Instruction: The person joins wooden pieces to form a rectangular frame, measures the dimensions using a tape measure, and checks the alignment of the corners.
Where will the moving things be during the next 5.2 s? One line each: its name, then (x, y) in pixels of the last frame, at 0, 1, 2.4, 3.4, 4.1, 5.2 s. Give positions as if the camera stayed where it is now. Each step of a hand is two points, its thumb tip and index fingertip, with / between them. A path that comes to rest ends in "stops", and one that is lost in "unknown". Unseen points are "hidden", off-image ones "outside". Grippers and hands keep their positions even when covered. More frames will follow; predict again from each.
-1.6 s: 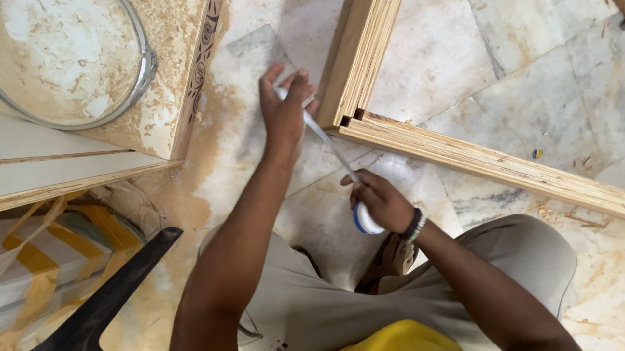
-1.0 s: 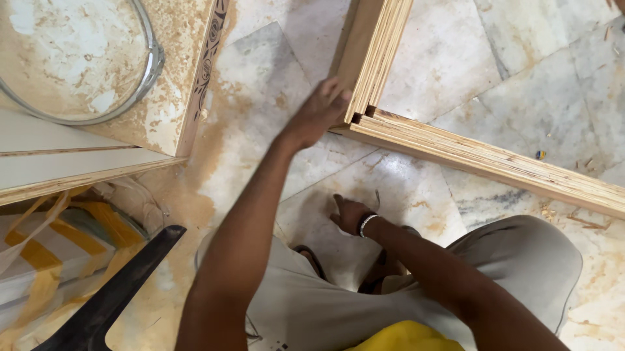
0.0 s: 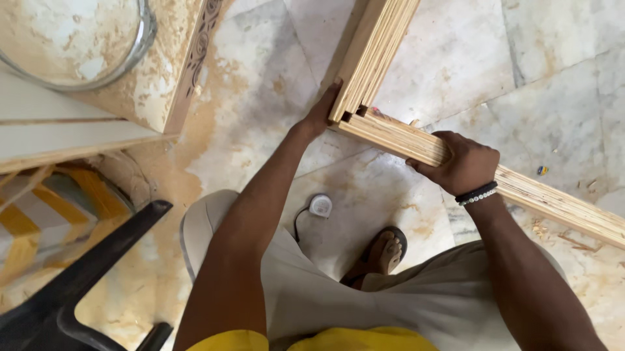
long notched plywood beam: (376, 55) (383, 50) (372, 67) (394, 6) stops
notched plywood beam with dark marks: (488, 175) (494, 183) (467, 162) (401, 163) (452, 116) (437, 135)
left hand: (336, 83)/(350, 90) (351, 92)/(345, 91) (382, 72)/(358, 53) (380, 82)/(336, 82) (367, 86)/(387, 58) (369, 102)/(373, 96)
right hand: (410, 164)/(435, 136) (406, 160)/(433, 139) (361, 139)/(386, 112) (431, 214)/(426, 203) (457, 166)/(442, 159) (447, 185)/(434, 168)

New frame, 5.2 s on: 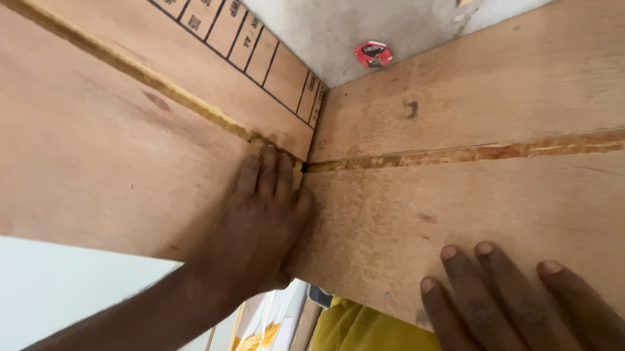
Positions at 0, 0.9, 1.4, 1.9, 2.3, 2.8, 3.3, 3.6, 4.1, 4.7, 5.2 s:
long notched plywood beam: (156, 127) (135, 129) (181, 225) (190, 148) (154, 136) (168, 160) (196, 178) (201, 195) (217, 196) (241, 197) (234, 210)
notched plywood beam with dark marks: (459, 171) (460, 177) (398, 283) stops
left hand: (282, 258)/(300, 180) (268, 266)/(293, 181) (260, 311)/(189, 259) (280, 248)/(318, 227) (266, 263)/(298, 219) (268, 263)/(293, 211) (273, 259)/(294, 210) (248, 271)/(279, 209) (233, 270)/(223, 234) (249, 274)/(248, 236) (251, 275)/(248, 244)
right hand: (453, 345)/(445, 285) (445, 326)/(444, 288) (412, 248)/(407, 184) (235, 115)/(280, 95) (248, 106)/(284, 93) (241, 155)/(268, 143) (247, 148)/(279, 145) (255, 143)/(275, 148) (319, 95)/(324, 97) (336, 94)/(336, 92) (273, 127)/(278, 97)

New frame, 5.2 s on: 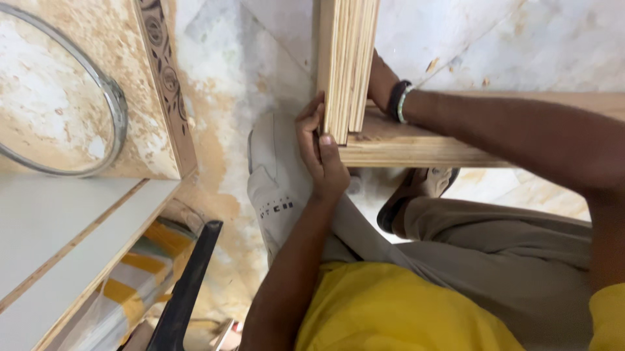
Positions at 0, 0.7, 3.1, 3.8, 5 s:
long notched plywood beam: (347, 63) (345, 59) (334, 53) (340, 55) (347, 42)
notched plywood beam with dark marks: (464, 151) (464, 151) (464, 151) (504, 157) (494, 142)
left hand: (325, 134)/(325, 109) (329, 132)/(323, 106) (330, 81)/(323, 72) (336, 91)/(324, 65) (350, 58)/(319, 23)
right hand: (342, 61)/(346, 51) (344, 49)/(339, 56) (352, 27)/outside (334, 160)/(345, 101) (344, 165)/(363, 108)

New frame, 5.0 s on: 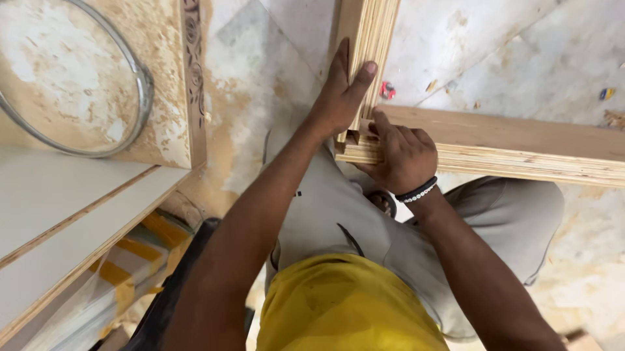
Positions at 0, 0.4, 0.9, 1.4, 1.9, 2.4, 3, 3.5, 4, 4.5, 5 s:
long notched plywood beam: (369, 54) (361, 73) (354, 72) (357, 23) outside outside (375, 18) (374, 17) (369, 33) (361, 53) (360, 54)
notched plywood beam with dark marks: (488, 148) (480, 142) (494, 150) (533, 158) (589, 173) (556, 167) (518, 158) (519, 154) (508, 155) (498, 149) (505, 150)
left hand: (371, 67)/(345, 41) (365, 68)/(348, 39) (360, 68)/(347, 41) (350, 67)/(338, 46) (360, 64)/(352, 40) (361, 61)/(351, 37) (371, 65)/(345, 43) (370, 65)/(345, 43) (363, 66)/(347, 43) stops
right hand: (356, 160)/(380, 105) (359, 160)/(380, 103) (361, 168)/(380, 121) (365, 163)/(370, 131) (359, 165)/(383, 116) (355, 157)/(376, 108) (393, 154)/(406, 128) (397, 154)/(409, 127) (401, 161)/(409, 131) (404, 169)/(408, 138) (410, 169)/(410, 137)

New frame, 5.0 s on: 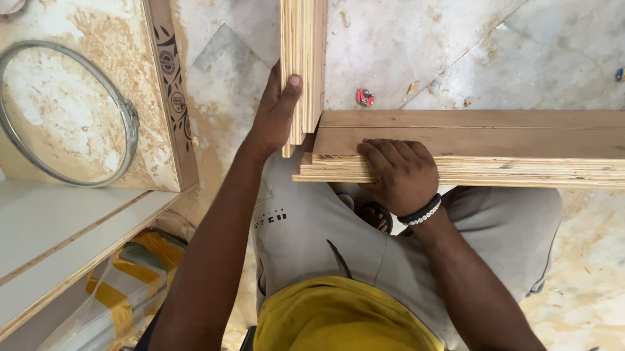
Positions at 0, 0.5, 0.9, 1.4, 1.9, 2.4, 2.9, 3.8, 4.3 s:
long notched plywood beam: (304, 63) (303, 59) outside outside outside outside outside outside outside
notched plywood beam with dark marks: (469, 149) (481, 144) (527, 157) (518, 153) (593, 183) hidden hidden outside outside
left hand: (298, 75)/(293, 51) (297, 76)/(295, 51) (303, 80)/(298, 55) (308, 76)/(299, 51) (311, 100)/(307, 87) (296, 131)/(300, 114) (296, 134)/(300, 120) (314, 137)/(296, 119) (315, 146)/(293, 124)
right hand: (371, 178)/(362, 144) (362, 166)/(363, 134) (354, 168)/(361, 134) (353, 166)/(362, 129) (349, 164)/(362, 128) outside unknown

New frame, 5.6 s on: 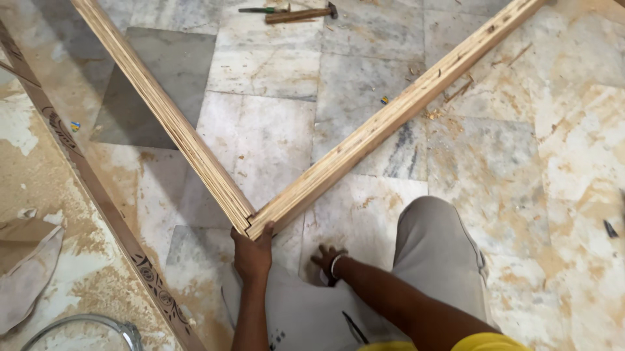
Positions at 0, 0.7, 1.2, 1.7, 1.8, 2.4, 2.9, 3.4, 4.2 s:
white and blue tape measure: hidden (312, 275) (328, 219) (308, 209) (263, 210) (170, 150) (306, 205) (97, 82) (263, 250)
long notched plywood beam: (161, 107) (166, 121) (148, 105) (152, 120) (156, 129) (144, 127) (186, 159) (172, 144) (149, 128)
left hand: (271, 223)/(238, 225) (269, 222)/(233, 222) (271, 225)/(237, 227) (269, 222)/(238, 225) (267, 223)/(237, 224) (270, 220)/(232, 223) (257, 229)/(245, 222) (256, 238)/(242, 228) (263, 218)/(268, 230)
right hand: (329, 290)/(311, 258) (320, 287)/(312, 270) (327, 211)/(323, 205) (303, 190)/(313, 171) (271, 182)/(270, 154) (207, 140)/(207, 119) (317, 176)/(308, 180) (133, 60)/(151, 73) (278, 229)/(281, 240)

